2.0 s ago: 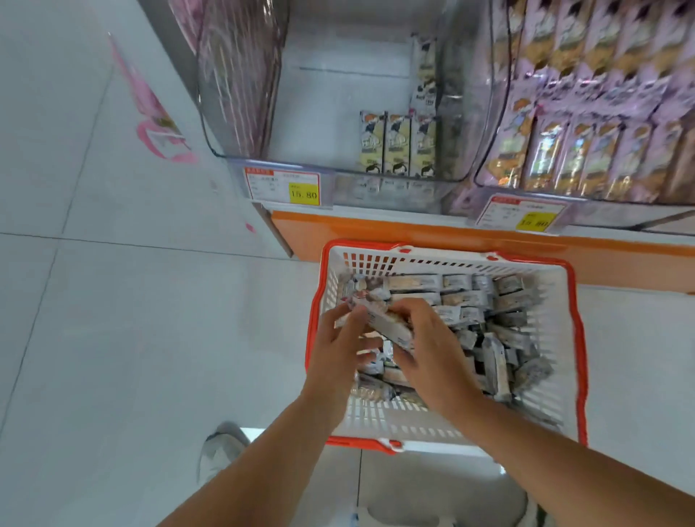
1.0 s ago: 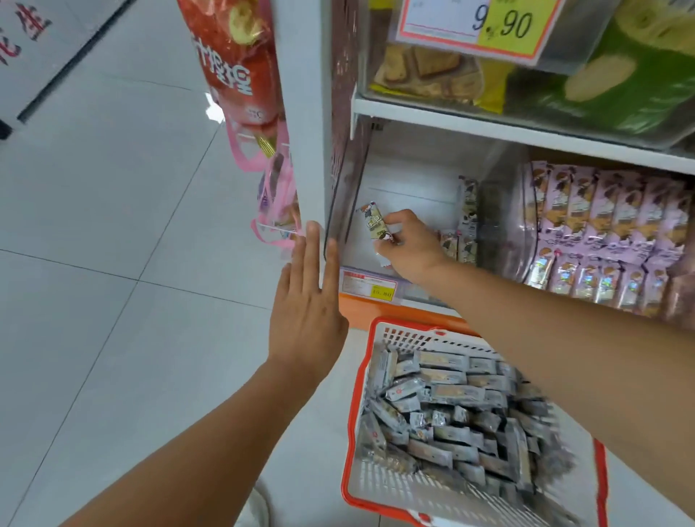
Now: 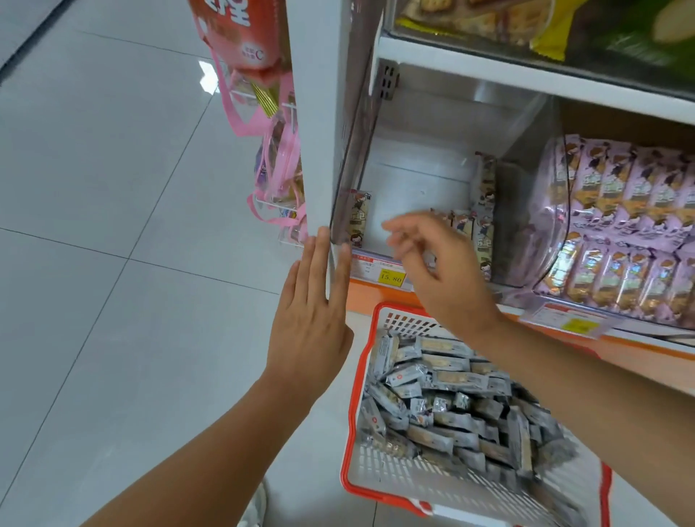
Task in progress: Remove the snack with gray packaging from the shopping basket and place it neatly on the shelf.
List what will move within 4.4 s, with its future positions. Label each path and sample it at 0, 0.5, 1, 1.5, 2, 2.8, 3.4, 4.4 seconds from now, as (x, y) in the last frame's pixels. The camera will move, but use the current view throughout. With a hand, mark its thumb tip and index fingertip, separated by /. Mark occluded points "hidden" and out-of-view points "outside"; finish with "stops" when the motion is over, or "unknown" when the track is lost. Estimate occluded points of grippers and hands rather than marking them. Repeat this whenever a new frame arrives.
gray-wrapped snack bar: hidden hidden (380, 395) (397, 381) (416, 201) (388, 195) (380, 159) (368, 159)
left hand: (328, 319)/(338, 244) (374, 419)/(364, 368) (368, 429)/(359, 381) (373, 398)/(355, 349) (342, 313)/(354, 241) (334, 314)/(349, 247) (332, 312)/(350, 246) (373, 405)/(372, 353)
right hand: (405, 238)/(384, 223) (419, 418)/(421, 404) (379, 416)/(378, 405) (416, 397)/(400, 388) (447, 225)/(428, 208) (397, 217)/(389, 200) (388, 185)/(371, 167) (440, 396)/(425, 390)

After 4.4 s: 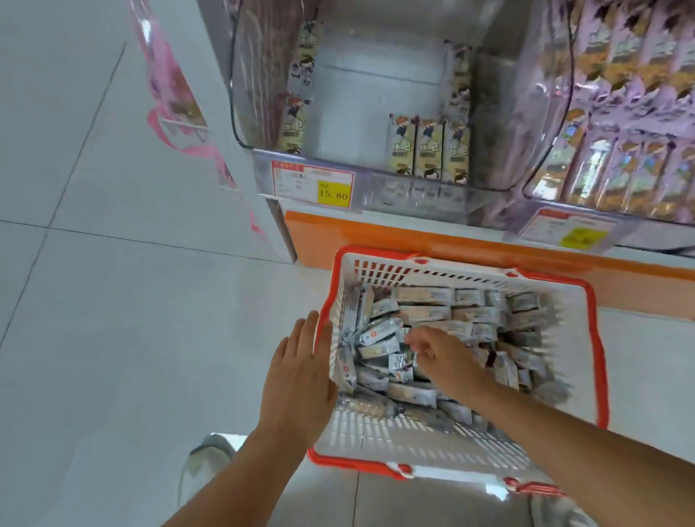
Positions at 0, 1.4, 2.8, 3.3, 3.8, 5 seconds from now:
gray-wrapped snack bar: hidden (400, 302) (350, 126) (343, 140) (320, 134) (320, 134)
left hand: (336, 365)/(330, 305) (365, 275)/(368, 278) (292, 262)/(295, 162) (294, 263)/(296, 164) (298, 236)/(284, 194) (344, 403)/(330, 344)
right hand: (417, 348)/(400, 344) (412, 320)/(400, 291) (359, 132)/(347, 74) (357, 132)/(349, 100) (353, 92)/(326, 45) (456, 346)/(448, 342)

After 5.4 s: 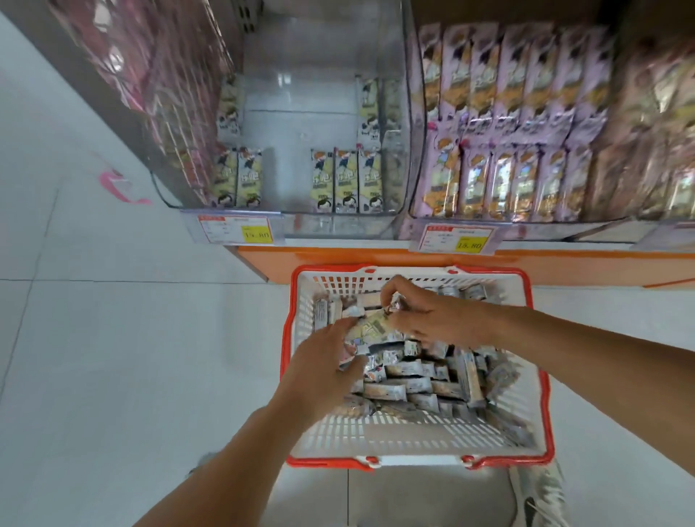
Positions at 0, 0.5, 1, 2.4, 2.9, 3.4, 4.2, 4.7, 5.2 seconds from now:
gray-wrapped snack bar: (371, 328) (296, 246) (308, 166) (281, 132) (278, 101) (256, 108) (254, 114) stops
gray-wrapped snack bar: hidden hidden hidden hidden hidden hidden (380, 392) (382, 391) (374, 339)
left hand: (366, 351)/(359, 313) (296, 270)/(285, 250) (244, 276)/(225, 204) (218, 285)/(219, 202) (226, 285)/(222, 203) (227, 286)/(225, 205) (318, 398)/(304, 346) (312, 410)/(300, 368) (335, 367)/(328, 330)
right hand: (387, 316)/(381, 309) (326, 235)/(278, 184) (309, 174)/(310, 150) (275, 137)/(273, 124) (281, 143)/(269, 97) (274, 158)/(244, 115) (394, 392)/(388, 387) (391, 411)/(392, 405) (398, 328)/(388, 340)

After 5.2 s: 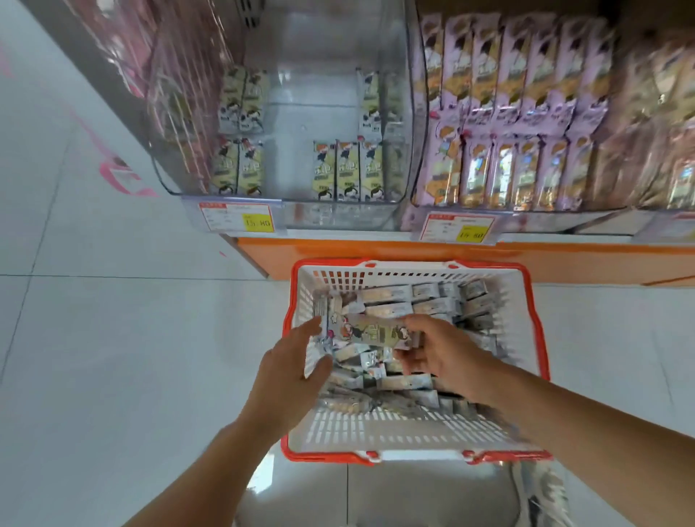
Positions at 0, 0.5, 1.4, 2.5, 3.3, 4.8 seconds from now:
gray-wrapped snack bar: (375, 331) (279, 204) (272, 171) stops
gray-wrapped snack bar: hidden hidden hidden (348, 331) (340, 327) (292, 143)
left hand: (335, 359)/(328, 322) (241, 190)/(266, 228) (233, 289)/(227, 203) (306, 382)/(280, 335) (309, 374)/(288, 328) (248, 257)/(221, 171)
right hand: (399, 320)/(389, 332) (302, 219)/(301, 166) (264, 172)/(274, 162) (368, 346)/(362, 333) (355, 326)/(351, 313) (292, 147)/(299, 128)

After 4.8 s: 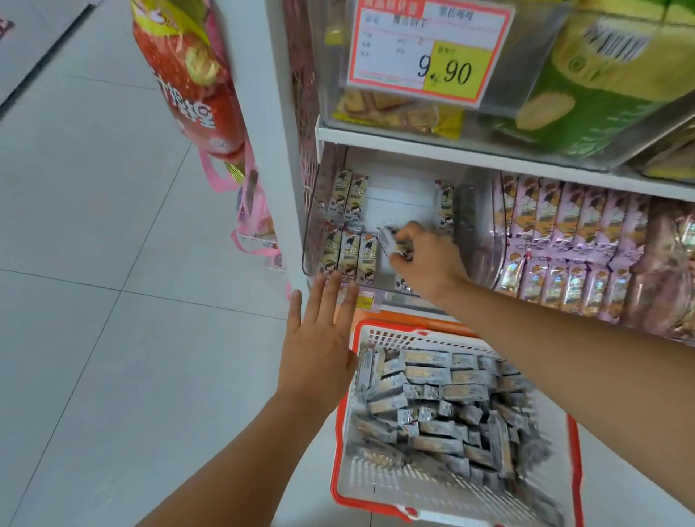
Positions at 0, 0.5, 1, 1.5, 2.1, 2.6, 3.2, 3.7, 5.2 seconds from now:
gray-wrapped snack bar: (391, 243) (386, 259) (386, 260) (392, 267) stops
gray-wrapped snack bar: hidden hidden hidden hidden hidden (422, 405) (421, 358) (417, 284) (414, 217)
left hand: (357, 331)/(352, 270) (351, 329)/(351, 271) (353, 334)/(352, 273) (361, 424)/(358, 379) (360, 462)/(348, 407) (366, 461)/(354, 409) (415, 367)/(415, 364) (413, 278)/(410, 278) (401, 213)/(412, 219)
right hand: (393, 248)/(397, 232) (386, 255)/(387, 266) (390, 255)/(387, 248) (423, 380)/(413, 372) (424, 443)/(414, 423) (426, 402)/(421, 391) (436, 376)/(432, 350) (476, 282)/(469, 253) (391, 289)/(408, 246)

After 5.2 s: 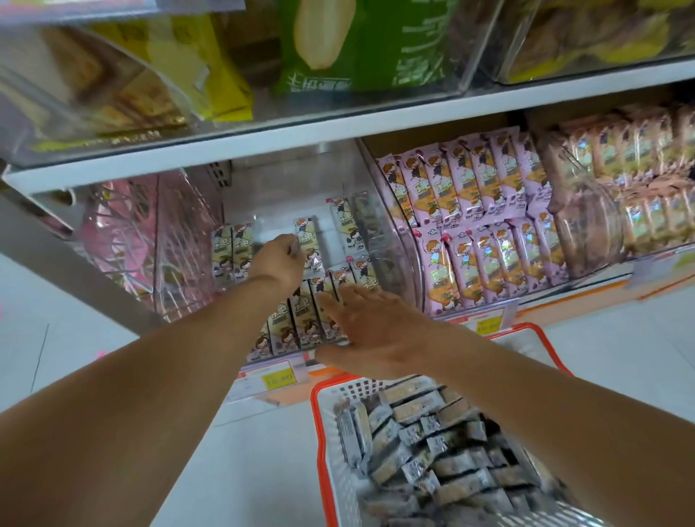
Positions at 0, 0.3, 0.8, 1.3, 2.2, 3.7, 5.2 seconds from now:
gray-wrapped snack bar: (309, 247) (312, 245) (321, 232) (328, 224) stops
gray-wrapped snack bar: hidden hidden hidden hidden (518, 443) (390, 406) (306, 234)
left hand: (299, 248)/(312, 249) (289, 252)/(296, 233) (302, 265)/(312, 231) (280, 260)/(304, 229) (469, 486)/(458, 458) (364, 436)/(328, 393) (300, 234)/(302, 240)
right hand: (311, 345)/(316, 282) (317, 284)/(323, 238) (333, 283)/(336, 227) (334, 271)/(319, 233) (529, 451)/(503, 411) (413, 427)/(439, 396) (340, 278)/(328, 228)

